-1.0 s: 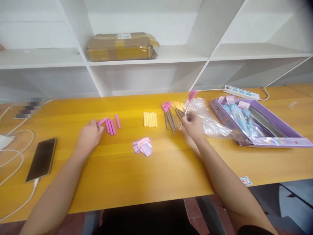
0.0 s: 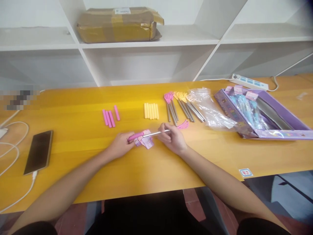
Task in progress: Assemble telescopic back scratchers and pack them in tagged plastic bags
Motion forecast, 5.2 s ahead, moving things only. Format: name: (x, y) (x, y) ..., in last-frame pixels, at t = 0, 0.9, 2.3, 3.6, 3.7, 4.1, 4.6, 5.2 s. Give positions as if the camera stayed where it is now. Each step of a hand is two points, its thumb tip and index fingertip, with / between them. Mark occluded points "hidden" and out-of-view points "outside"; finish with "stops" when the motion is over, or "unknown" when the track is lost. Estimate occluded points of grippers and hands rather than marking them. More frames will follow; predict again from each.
pink handle grip: (135, 136) (137, 138) (135, 137) (129, 143) (129, 144) (134, 150) stops
telescopic metal rod with pink claw: (164, 131) (163, 131) (166, 131) (154, 140) (155, 141) (153, 148) stops
left hand: (136, 141)/(130, 143) (136, 139)/(137, 144) (135, 138)/(138, 143) (121, 137)/(123, 137) (122, 138)/(124, 138) (127, 146)/(129, 148) (130, 149)/(131, 151) (131, 150)/(132, 152)
right hand: (164, 123)/(163, 132) (165, 122)/(165, 132) (186, 112)/(178, 119) (160, 132)/(162, 137) (163, 128)/(161, 137) (159, 133)/(155, 143) (158, 135)/(154, 144) (157, 136)/(153, 146)

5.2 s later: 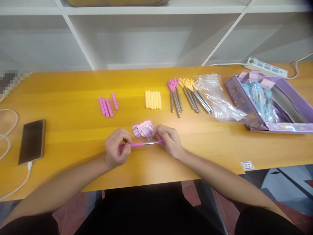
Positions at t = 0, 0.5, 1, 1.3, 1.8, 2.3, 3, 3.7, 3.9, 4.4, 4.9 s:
pink handle grip: (134, 145) (134, 136) (130, 131) (116, 141) (108, 136) (70, 137) (82, 147) (122, 163) (127, 160) (138, 155) (139, 154)
telescopic metal rod with pink claw: (154, 143) (155, 132) (146, 130) (145, 139) (146, 135) (161, 131) (165, 141) (157, 160) (153, 160) (155, 153) (155, 152)
left hand: (129, 143)/(131, 145) (138, 137)/(138, 133) (132, 132)/(128, 133) (134, 139)/(133, 141) (121, 134)/(125, 135) (70, 130)/(69, 137) (82, 142)/(81, 149) (119, 157)/(119, 165) (136, 158)/(139, 163) (139, 150)/(135, 157) (141, 151)/(136, 156)
right hand: (158, 128)/(153, 138) (161, 118)/(160, 124) (152, 131)/(148, 131) (148, 138)/(146, 139) (156, 131)/(156, 135) (231, 117)/(236, 127) (229, 127)/(245, 139) (181, 148)/(183, 155) (161, 155)/(159, 159) (161, 147)/(161, 152) (160, 145)/(163, 151)

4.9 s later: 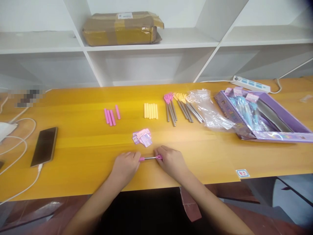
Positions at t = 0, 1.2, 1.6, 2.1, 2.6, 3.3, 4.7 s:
pink handle grip: (138, 159) (110, 143) (89, 143) (84, 149) (82, 153) (135, 151) (135, 152)
telescopic metal rod with pink claw: (153, 158) (155, 142) (165, 140) (163, 145) (160, 146) (151, 149) (150, 150)
left hand: (140, 156)/(136, 161) (101, 146)/(113, 143) (84, 145)/(90, 144) (80, 151)/(80, 152) (74, 156)/(74, 158) (130, 154)/(131, 156) (129, 154)/(129, 157)
right hand: (158, 151)/(160, 157) (187, 134)/(192, 142) (227, 129)/(237, 140) (222, 133)/(234, 143) (218, 132)/(230, 142) (152, 140)/(157, 148) (151, 144)/(154, 148)

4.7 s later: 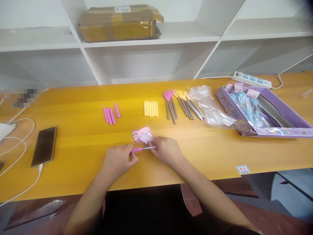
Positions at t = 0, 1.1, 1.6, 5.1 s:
pink handle grip: (135, 150) (85, 143) (83, 144) (137, 131)
telescopic metal rod with pink claw: (150, 148) (157, 135) (157, 137) (144, 114)
left hand: (130, 153)/(129, 155) (79, 145)/(77, 148) (77, 146)/(75, 149) (142, 145)/(144, 144)
right hand: (151, 143)/(155, 146) (212, 124)/(222, 131) (212, 125)/(223, 133) (142, 127)/(147, 128)

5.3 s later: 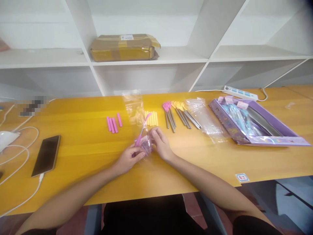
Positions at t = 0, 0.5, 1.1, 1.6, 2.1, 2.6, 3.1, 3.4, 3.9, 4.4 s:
pink handle grip: (139, 139) (151, 138) (148, 149) (147, 149) (148, 149) (148, 150) (141, 141) (140, 141) (140, 142) (135, 136)
telescopic metal rod with pink claw: (145, 123) (167, 118) (134, 141) (135, 141) (136, 141) (135, 142) (124, 131) (122, 132) (122, 132) (116, 129)
clear plastic bag: (138, 122) (131, 119) (98, 110) (102, 119) (109, 120) (111, 121) (102, 118) (103, 119) (108, 125) (104, 123)
left hand: (145, 153)/(147, 156) (143, 151)/(144, 152) (122, 131)/(122, 132) (124, 132)/(124, 135) (126, 133)/(127, 136) (138, 144)/(137, 144) (124, 131)/(123, 134) (130, 136)/(129, 135) (131, 137)/(134, 139) (126, 132)/(126, 132)
right hand: (151, 131)/(151, 136) (157, 128)/(154, 133) (144, 147)/(140, 156) (144, 146)/(142, 155) (144, 147)/(141, 153) (144, 148)/(139, 138) (145, 143)/(139, 148) (144, 144)/(140, 148) (143, 146)/(139, 142) (146, 142)/(145, 140)

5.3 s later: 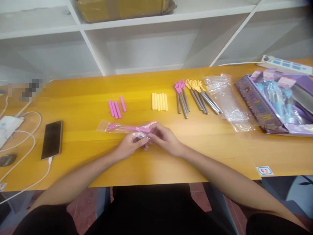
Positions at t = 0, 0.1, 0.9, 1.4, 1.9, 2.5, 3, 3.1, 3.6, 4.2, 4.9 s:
pink handle grip: (139, 129) (139, 129) (136, 127) (132, 125) (138, 129) (142, 132) (142, 131) (141, 130) (142, 132) (144, 134) (145, 135)
telescopic metal rod with pink claw: (118, 127) (118, 126) (115, 112) (114, 111) (124, 114) (128, 114) (127, 113) (126, 112) (126, 114) (127, 115) (129, 114)
clear plastic bag: (123, 129) (123, 129) (119, 116) (124, 118) (126, 116) (128, 114) (127, 113) (127, 114) (125, 113) (126, 115) (129, 115)
left hand: (149, 139)/(149, 142) (148, 139)/(150, 143) (136, 126)/(135, 124) (136, 125)/(134, 124) (141, 131)/(141, 129) (150, 145)/(149, 135) (148, 141)/(148, 130) (148, 141)/(148, 132) (149, 142)/(150, 132) (150, 143)/(151, 140) (149, 143)/(147, 141)
right hand: (148, 135)/(148, 134) (149, 135)/(148, 136) (150, 135)/(147, 132) (152, 141)/(146, 132) (149, 141)/(147, 139) (149, 138)/(149, 134) (150, 136)/(150, 137) (148, 138)/(151, 139) (147, 137)/(155, 139) (148, 138)/(154, 144) (150, 136)/(154, 143)

